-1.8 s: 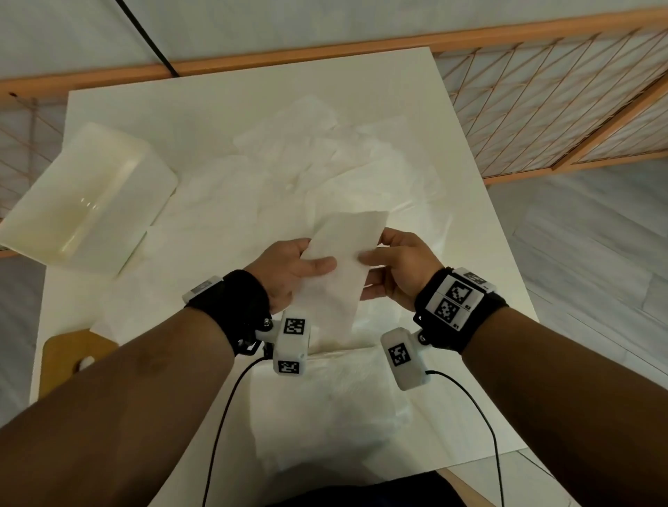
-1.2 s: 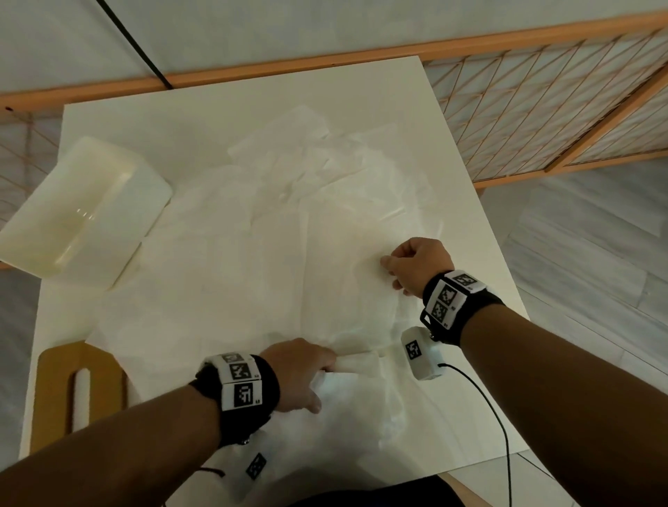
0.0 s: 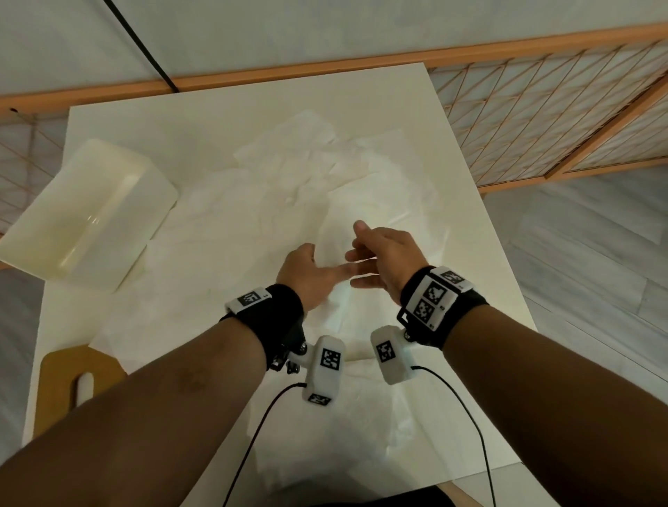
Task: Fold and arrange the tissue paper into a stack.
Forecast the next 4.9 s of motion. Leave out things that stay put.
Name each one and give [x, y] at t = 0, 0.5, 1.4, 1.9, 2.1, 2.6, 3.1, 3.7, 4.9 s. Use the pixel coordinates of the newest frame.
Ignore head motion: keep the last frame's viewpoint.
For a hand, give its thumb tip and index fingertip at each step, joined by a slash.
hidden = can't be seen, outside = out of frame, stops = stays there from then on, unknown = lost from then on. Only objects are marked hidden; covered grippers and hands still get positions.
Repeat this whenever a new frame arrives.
white tissue sheet: [344, 263] [336, 255] [362, 395] [333, 409] stops
white tissue sheet: hidden hidden [359, 278] [359, 278] [359, 278] [359, 278] [359, 278] [372, 275] [328, 260]
left hand: [365, 262]/[342, 256] [325, 272]/[309, 256] [345, 405]/[355, 385] [349, 396]/[343, 356] [352, 334]/[333, 310] [349, 310]/[340, 284] [346, 323]/[348, 277] [353, 303]/[344, 274] [328, 252]/[302, 242]
right hand: [354, 226]/[353, 249] [344, 228]/[367, 230] [405, 241]/[406, 263] [387, 257]/[407, 256] [387, 256]/[400, 260] [375, 262]/[402, 250] [373, 275]/[402, 227] [376, 253]/[398, 248] [340, 244]/[348, 250]

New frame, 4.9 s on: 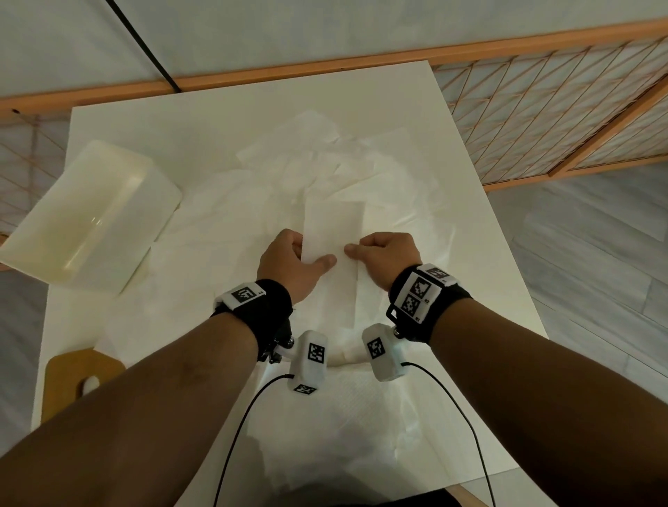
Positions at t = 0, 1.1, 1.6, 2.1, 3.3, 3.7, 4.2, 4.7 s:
white tissue sheet: [334, 261] [342, 416] [338, 414] [338, 414] hidden hidden hidden hidden
white tissue sheet: hidden [335, 278] [342, 266] [344, 293] [365, 422] [338, 412] stops
left hand: [334, 253]/[307, 243] [360, 395]/[340, 356] [308, 274]/[302, 284] [339, 248]/[331, 266] [334, 428]/[339, 402] [356, 363]/[320, 333] [339, 241]/[326, 254] [333, 258]/[306, 245]
right hand: [346, 246]/[354, 252] [340, 282]/[360, 268] [380, 260]/[397, 263] [346, 284]/[355, 292] [387, 242]/[400, 252] [380, 243]/[399, 248] [363, 245]/[360, 250] [368, 235]/[369, 251]

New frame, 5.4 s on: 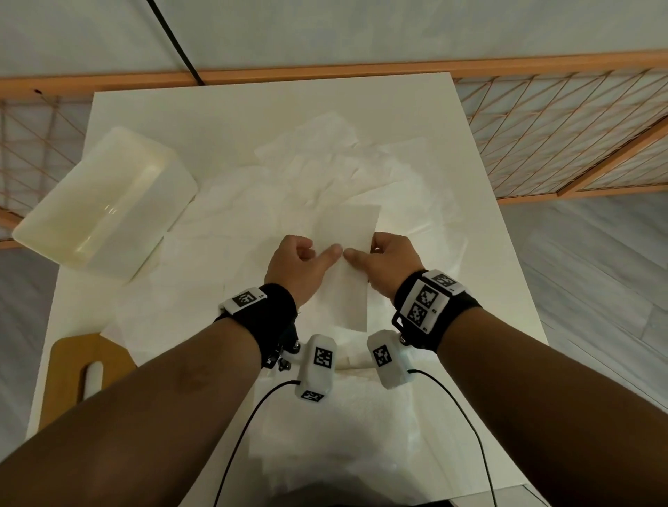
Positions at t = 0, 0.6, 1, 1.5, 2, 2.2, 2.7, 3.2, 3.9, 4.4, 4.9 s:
white tissue sheet: [347, 267] [368, 424] [343, 414] [343, 414] [343, 414] [343, 414] [343, 414] hidden hidden hidden hidden
white tissue sheet: hidden [359, 267] [352, 263] [363, 247] [332, 281] [331, 286] [336, 271] [379, 395] [345, 410] stops
white tissue sheet: hidden hidden hidden hidden hidden hidden hidden [381, 258] [381, 258] [393, 251] [367, 250]
left hand: [339, 242]/[314, 243] [356, 430]/[364, 403] [366, 359]/[337, 335] [335, 246]/[337, 270] [323, 277]/[318, 272] [325, 280]/[321, 273] [335, 253]/[335, 261] [360, 409]/[370, 395] [366, 307]/[352, 276] [373, 283]/[375, 254] [333, 269]/[333, 257]
right hand: [346, 251]/[353, 257] [417, 258]/[430, 268] [369, 270]/[390, 267] [383, 261]/[397, 259] [353, 261]/[369, 264] [335, 274]/[354, 259] [351, 271]/[345, 260] [429, 257]/[432, 273] [414, 268]/[418, 286] [423, 242]/[430, 240] [433, 220]/[440, 231]

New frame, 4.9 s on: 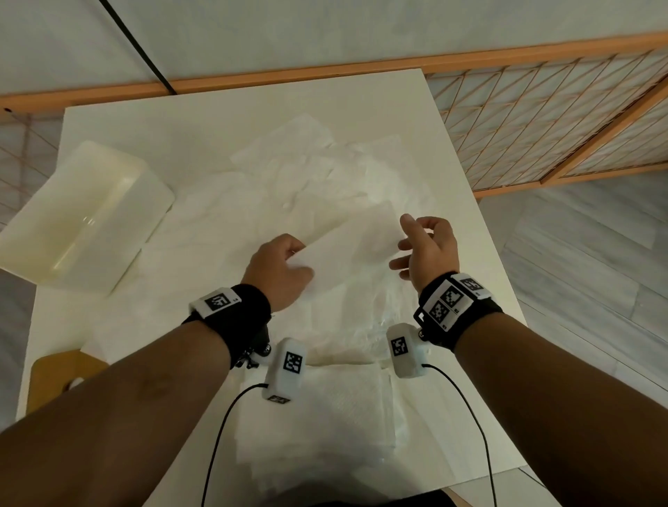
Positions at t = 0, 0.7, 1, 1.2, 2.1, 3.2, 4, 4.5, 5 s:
white tissue sheet: [344, 249] [348, 255] [350, 255] [355, 247] [342, 425] [322, 417] [322, 417] hidden hidden
white tissue sheet: hidden hidden hidden hidden [343, 270] [335, 257] [321, 268] [338, 410] [318, 415]
left hand: [311, 270]/[310, 258] [329, 270]/[319, 251] [336, 269]/[317, 252] [345, 259]/[317, 234] [325, 426]/[333, 407] [318, 233]/[324, 255] [313, 242]/[303, 251] [323, 412]/[330, 395] [358, 294]/[328, 265]
right hand: [405, 216]/[414, 226] [365, 237]/[389, 256] [375, 250]/[381, 257] [383, 246]/[374, 240] [398, 228]/[395, 249] [341, 251]/[346, 257] [328, 270]/[326, 259] [378, 240]/[396, 227] [370, 224]/[380, 231]

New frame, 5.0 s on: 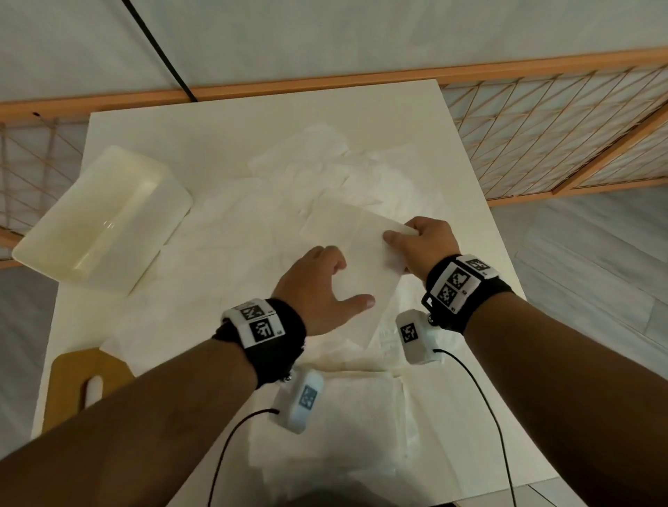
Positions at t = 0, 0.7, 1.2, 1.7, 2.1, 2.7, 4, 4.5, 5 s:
white tissue sheet: [357, 261] [345, 261] [341, 271] [334, 270] [344, 273] [358, 316] [340, 418] stops
white tissue sheet: hidden hidden hidden hidden hidden hidden [317, 282] [362, 251] [366, 263]
left hand: [373, 301]/[344, 271] [324, 264]/[319, 271] [316, 291]/[314, 280] [317, 303]/[302, 281] [358, 289]/[336, 248] [355, 320]/[361, 310] [335, 319]/[318, 307] [340, 287]/[343, 279] [344, 253]/[340, 274]
right hand: [386, 232]/[395, 239] [383, 238]/[378, 271] [362, 267]/[375, 273] [356, 251]/[387, 248] [370, 266]/[358, 251] [403, 240]/[401, 275] [336, 275]/[351, 274] [401, 266]/[416, 261] [399, 272]/[372, 255]

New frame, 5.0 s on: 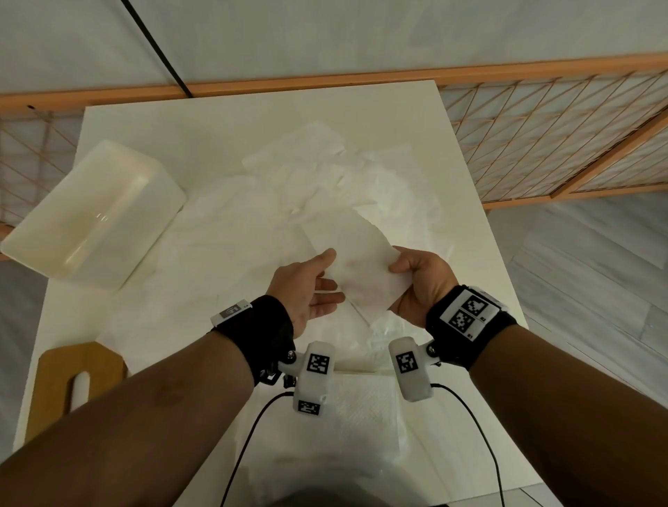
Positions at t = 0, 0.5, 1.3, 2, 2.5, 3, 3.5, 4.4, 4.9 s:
white tissue sheet: [357, 263] [340, 274] [342, 273] [350, 271] [349, 262] [320, 276] [311, 275] [344, 410] [329, 411]
left hand: [336, 253]/[331, 274] [326, 282]/[303, 289] [318, 348]/[322, 349] [355, 406]/[343, 385] [348, 249]/[338, 255] [321, 286]/[306, 274] [314, 260]/[294, 266] [311, 425]/[332, 376] [328, 329]/[316, 312]
right hand: [390, 273]/[364, 255] [364, 254]/[381, 259] [375, 257]/[371, 270] [367, 252]/[384, 260] [354, 246]/[378, 253] [347, 270]/[354, 260] [319, 267]/[329, 273] [367, 269]/[380, 263] [352, 281]/[378, 269]

